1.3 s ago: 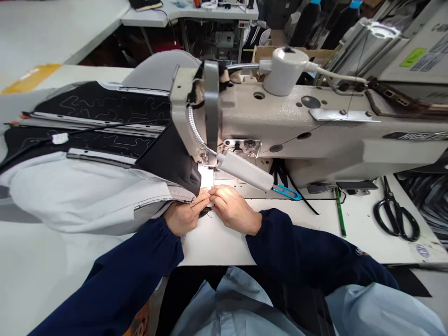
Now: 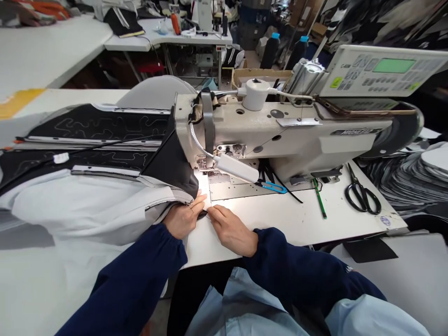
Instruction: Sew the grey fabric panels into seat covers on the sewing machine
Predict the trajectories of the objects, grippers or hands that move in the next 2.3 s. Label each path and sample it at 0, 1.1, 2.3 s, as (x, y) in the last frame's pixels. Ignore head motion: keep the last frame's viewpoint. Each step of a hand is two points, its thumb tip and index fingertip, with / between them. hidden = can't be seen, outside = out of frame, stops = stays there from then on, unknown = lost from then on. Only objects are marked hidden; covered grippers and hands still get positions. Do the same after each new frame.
grey and black fabric seat cover: (94, 177) (84, 170) (80, 156)
left hand: (195, 207)/(206, 205) (189, 208)/(205, 199) (193, 175)/(198, 178)
right hand: (211, 218)/(205, 223) (205, 223)/(207, 224) (210, 188)/(202, 185)

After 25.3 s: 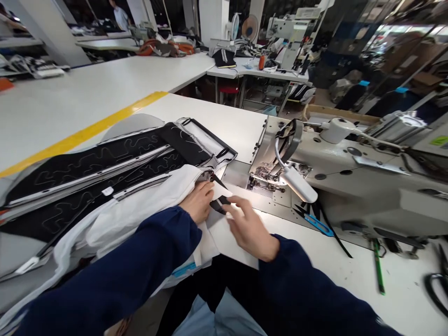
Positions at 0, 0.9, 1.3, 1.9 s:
grey and black fabric seat cover: (119, 191) (141, 196) (124, 202) (173, 170)
left hand: (208, 203)/(215, 194) (215, 198)/(222, 187) (219, 199)/(218, 202) (228, 187)/(234, 189)

